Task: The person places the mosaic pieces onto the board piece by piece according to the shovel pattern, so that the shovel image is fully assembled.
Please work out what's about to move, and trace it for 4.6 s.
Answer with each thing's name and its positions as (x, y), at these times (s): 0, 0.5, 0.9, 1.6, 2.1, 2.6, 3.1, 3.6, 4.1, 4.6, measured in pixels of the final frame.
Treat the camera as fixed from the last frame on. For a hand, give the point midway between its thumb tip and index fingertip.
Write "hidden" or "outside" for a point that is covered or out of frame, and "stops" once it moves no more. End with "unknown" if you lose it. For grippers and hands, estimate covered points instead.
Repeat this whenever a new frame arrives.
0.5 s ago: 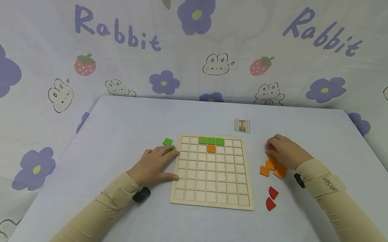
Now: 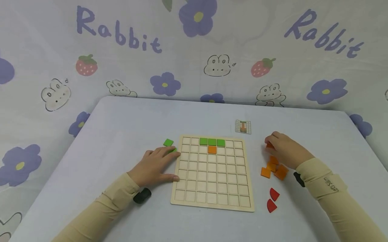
orange square tile: (270, 145) (257, 147) (241, 151) (221, 154) (211, 158) stops
right hand: (262, 146) (250, 146) (235, 150) (217, 153) (210, 157) (209, 156) (210, 157) (211, 157) (211, 157) (235, 147)

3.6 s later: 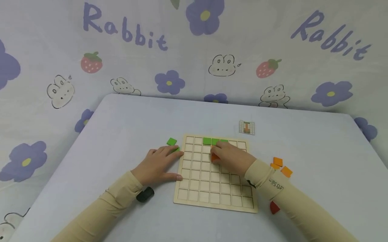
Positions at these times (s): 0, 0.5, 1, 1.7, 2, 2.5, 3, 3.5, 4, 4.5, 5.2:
orange square tile: (278, 161) (278, 161) (278, 161) (278, 161) (278, 161) (278, 162) (279, 160) (280, 156) (277, 152) (263, 145) (244, 146)
right hand: (214, 157) (215, 156) (239, 147) (266, 154) (268, 157) (271, 161) (272, 159) (272, 156) (270, 152) (259, 145) (242, 145)

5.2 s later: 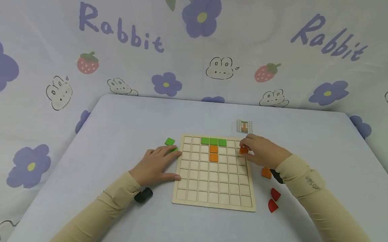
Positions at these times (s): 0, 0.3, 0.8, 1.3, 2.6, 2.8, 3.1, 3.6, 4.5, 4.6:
orange square tile: (244, 151) (233, 155) (221, 161) (214, 167) (211, 169) stops
right hand: (241, 150) (230, 154) (219, 160) (213, 166) (211, 168) (210, 168) (216, 165) (245, 163) (270, 176) (271, 177)

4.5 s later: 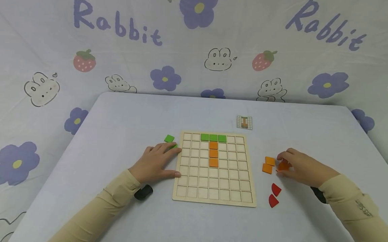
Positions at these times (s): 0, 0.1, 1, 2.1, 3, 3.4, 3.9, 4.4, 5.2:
orange square tile: (283, 167) (283, 167) (281, 163) (278, 157) (252, 152) (237, 152) (216, 161) (204, 169) (205, 171)
right hand: (273, 165) (274, 165) (276, 163) (275, 157) (252, 154) (238, 153) (220, 160) (208, 167) (210, 168)

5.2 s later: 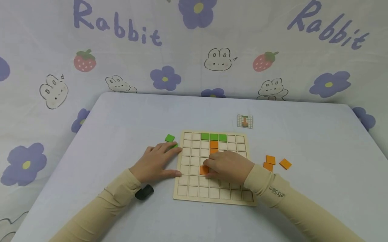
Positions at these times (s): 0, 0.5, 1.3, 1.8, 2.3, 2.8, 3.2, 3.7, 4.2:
orange square tile: (286, 164) (286, 164) (286, 164) (286, 164) (287, 164) (286, 165) (286, 165) (275, 162) (252, 161)
right hand: (209, 168) (208, 169) (242, 162) (271, 159) (276, 163) (277, 164) (276, 163) (268, 161) (250, 159)

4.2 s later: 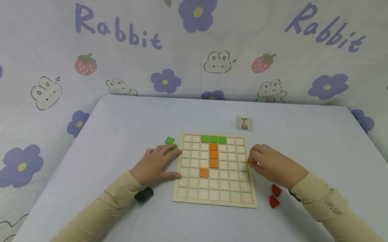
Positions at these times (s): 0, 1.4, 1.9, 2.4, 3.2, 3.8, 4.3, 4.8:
orange square tile: (252, 162) (214, 174) stops
right hand: (249, 160) (216, 172) (215, 172) (215, 172) (243, 163) (268, 162) stops

